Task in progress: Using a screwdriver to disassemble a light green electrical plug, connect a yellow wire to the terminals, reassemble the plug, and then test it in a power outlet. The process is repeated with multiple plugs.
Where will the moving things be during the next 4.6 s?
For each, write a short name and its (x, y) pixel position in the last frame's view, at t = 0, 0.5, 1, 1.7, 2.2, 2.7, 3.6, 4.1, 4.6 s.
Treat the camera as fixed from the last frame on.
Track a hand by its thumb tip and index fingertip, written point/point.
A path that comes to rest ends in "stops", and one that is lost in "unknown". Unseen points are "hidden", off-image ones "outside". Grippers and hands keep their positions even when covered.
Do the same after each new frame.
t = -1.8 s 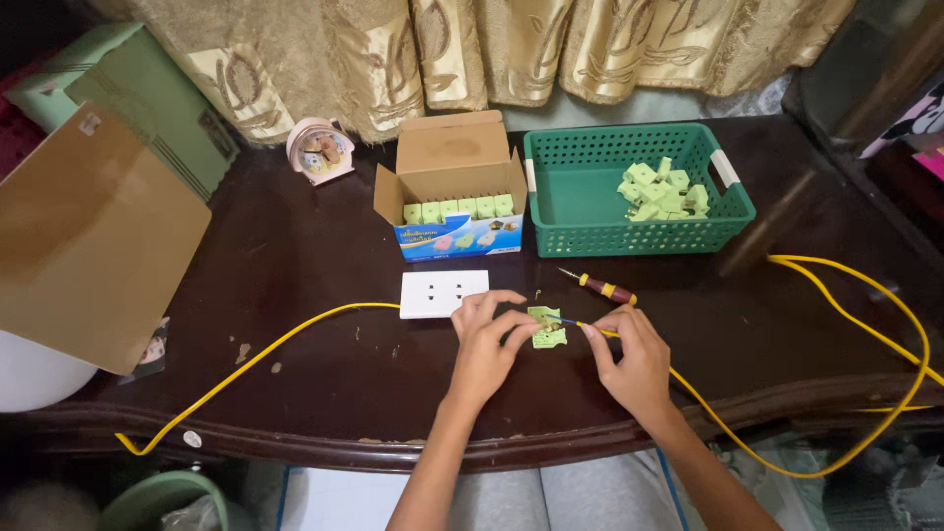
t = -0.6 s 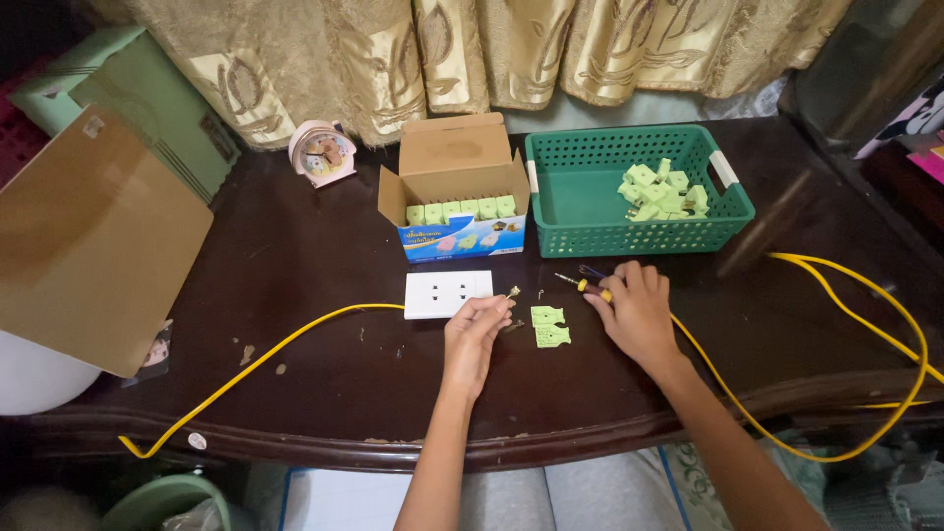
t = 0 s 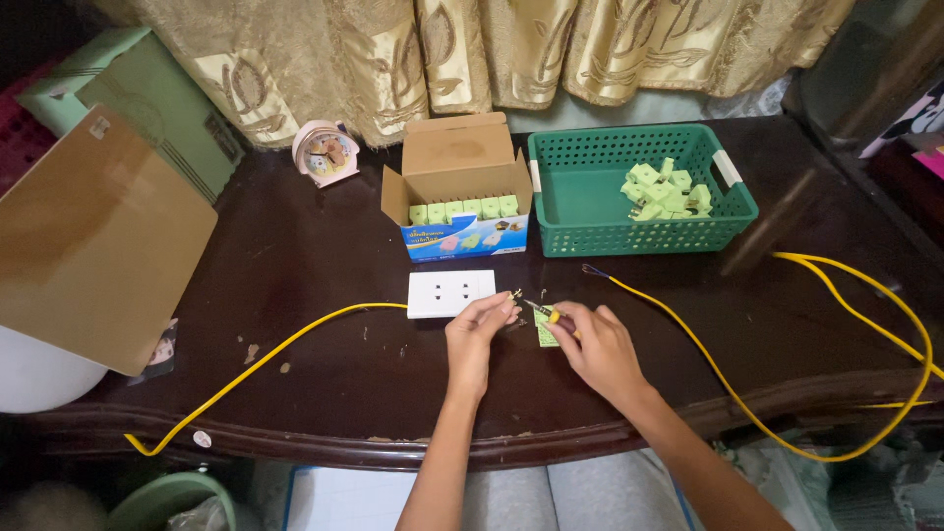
left hand: (510, 308)/(508, 294) (513, 308)/(510, 297) (519, 314)/(517, 302) (522, 318)/(520, 307) stops

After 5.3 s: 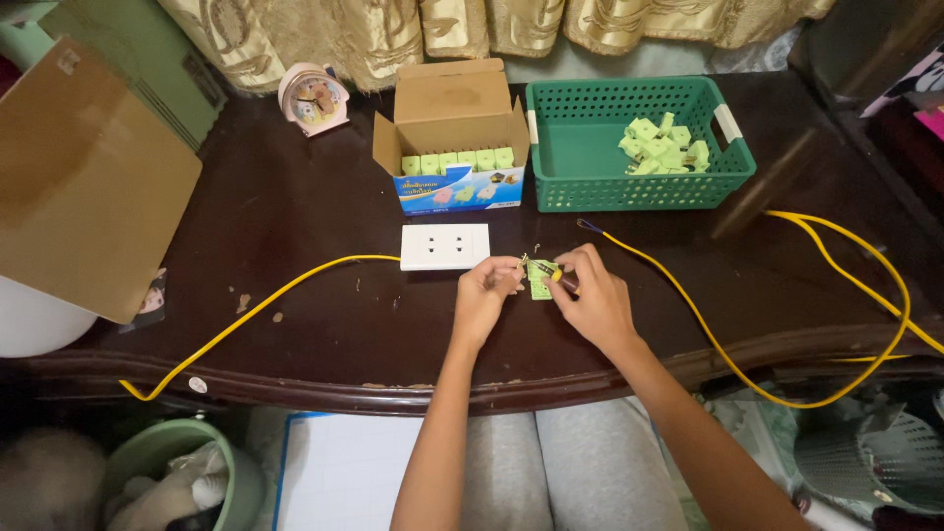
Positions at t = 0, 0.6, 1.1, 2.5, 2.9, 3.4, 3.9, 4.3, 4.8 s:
brass plug prong: (524, 261) (522, 260) (523, 261) (521, 261) (522, 263) (522, 263) (522, 263) (523, 263) (533, 281)

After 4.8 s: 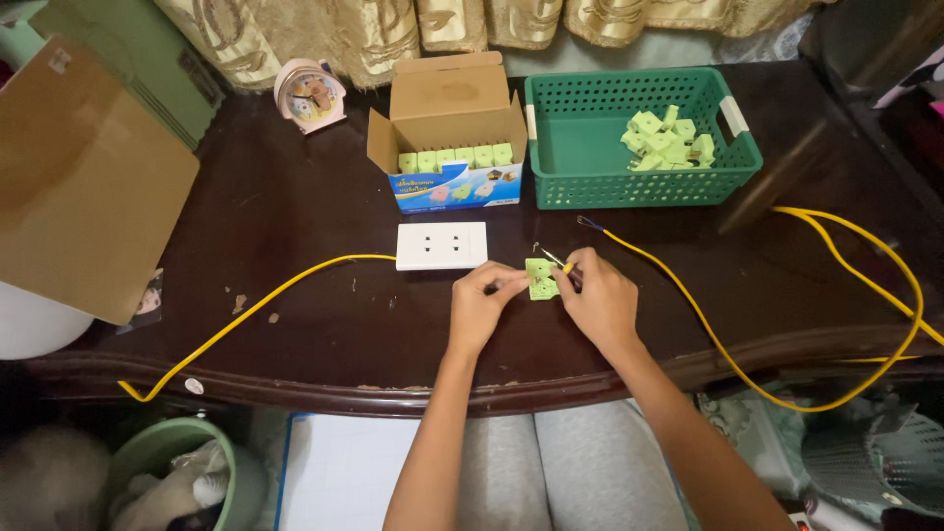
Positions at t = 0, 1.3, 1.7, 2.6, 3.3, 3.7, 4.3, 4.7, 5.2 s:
red and yellow screwdriver: (569, 268) (569, 267) (572, 266) (545, 286) (548, 278) (550, 274) (553, 276) stops
left hand: (530, 283)/(529, 273) (539, 303)/(538, 299) (514, 281)/(504, 281) (499, 270)/(498, 267) (504, 272)/(501, 262) (508, 275)/(507, 265) (509, 280)/(509, 270) stops
right hand: (554, 274)/(574, 265) (555, 273)/(572, 265) (556, 272)/(575, 260) (534, 291)/(537, 274) (537, 284)/(537, 269) (540, 277)/(539, 262) (540, 283)/(550, 272) (537, 285)/(545, 264) (543, 287)/(553, 277)

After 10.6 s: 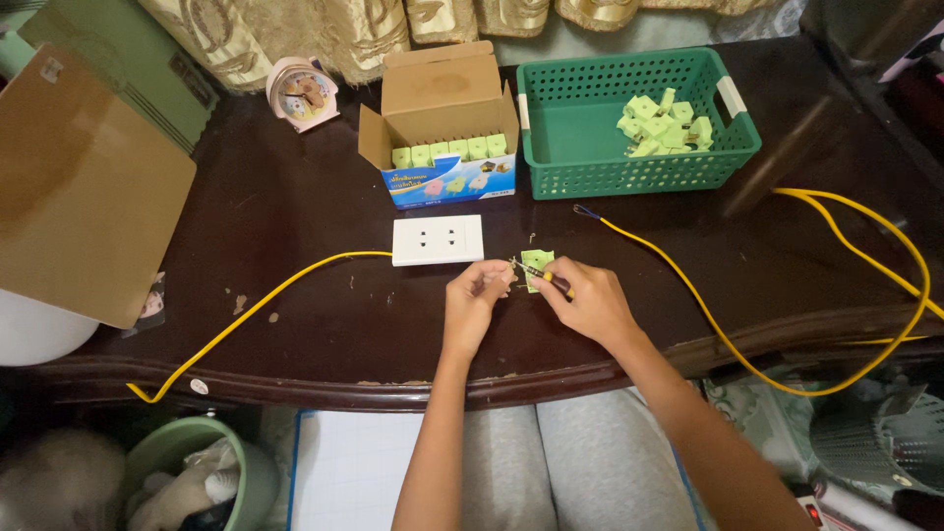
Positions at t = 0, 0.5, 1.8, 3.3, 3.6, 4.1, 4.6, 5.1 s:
red and yellow screwdriver: (549, 277) (566, 257) (577, 251) (594, 261) stops
light green plug casing half: (537, 258) (537, 258) (537, 258) (533, 276) (539, 279) (549, 290) (540, 277) (536, 258)
light green plug casing half: (534, 283) (534, 283) (543, 284) (533, 284) (539, 290) (547, 297) (537, 282) (533, 261)
brass plug prong: (525, 286) (525, 286) hidden (517, 287) (523, 288) (533, 291) (527, 263) (522, 237)
brass plug prong: (512, 263) (521, 272) hidden (517, 278) (525, 278) (536, 284) (534, 257) (532, 233)
left hand: (509, 277)/(509, 266) (517, 276)/(517, 271) (540, 297)/(534, 284) (556, 325)/(514, 241) (542, 295)/(514, 245) (539, 238)/(527, 231) (528, 222)/(521, 228) (537, 256)/(527, 247)
right hand: (537, 280)/(548, 275) (547, 262)/(571, 254) (558, 249)/(574, 242) (528, 292)/(528, 281) (534, 300)/(541, 297) (547, 308)/(544, 296) (543, 286)/(539, 274) (547, 251)/(534, 244)

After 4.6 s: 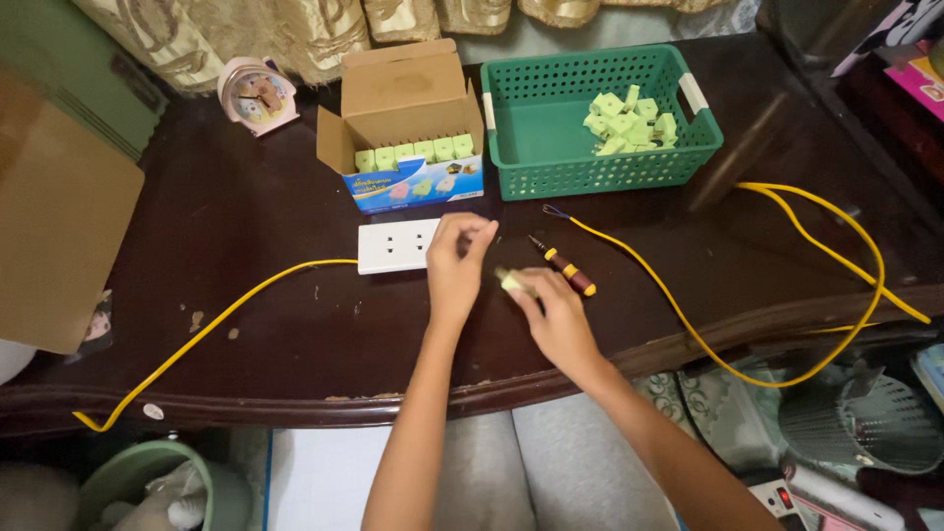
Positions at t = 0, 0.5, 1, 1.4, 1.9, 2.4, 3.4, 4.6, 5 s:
red and yellow screwdriver: (563, 265) (563, 265) (563, 265) (563, 265) (563, 265) (563, 265) hidden (526, 250) (522, 255)
light green plug casing half: (512, 280) (507, 261) (511, 252) (495, 241) (471, 250) (474, 252) (489, 253) (499, 231) (499, 231)
light green plug casing half: (509, 286) (504, 264) (508, 254) (493, 244) (471, 254) (473, 257) (489, 257) (497, 234) (497, 234)
brass plug prong: (498, 267) (492, 240) (500, 230) (490, 224) (460, 230) (462, 231) (482, 231) (491, 211) (491, 212)
brass plug prong: (505, 261) (503, 236) (510, 228) (496, 224) (468, 227) (470, 228) (490, 229) (500, 208) (500, 209)
small metal screw: (499, 244) (499, 244) (499, 244) (499, 244) (499, 244) (496, 254) (481, 254) hidden hidden
left hand: (497, 225)/(490, 231) (508, 260)/(498, 251) (520, 278)/(507, 249) (497, 252)/(493, 240) (468, 257)/(474, 250) (471, 257)/(475, 250) (485, 257)/(493, 251) (492, 234)/(498, 225) (493, 234)/(497, 223)
right hand: (515, 289)/(511, 278) (519, 253)/(505, 246) (524, 248)/(513, 245) (502, 267)/(497, 242) (516, 251)/(519, 246) (509, 257)/(513, 256) (497, 254)/(501, 249) (552, 260)/(545, 248) (547, 261)/(540, 252)

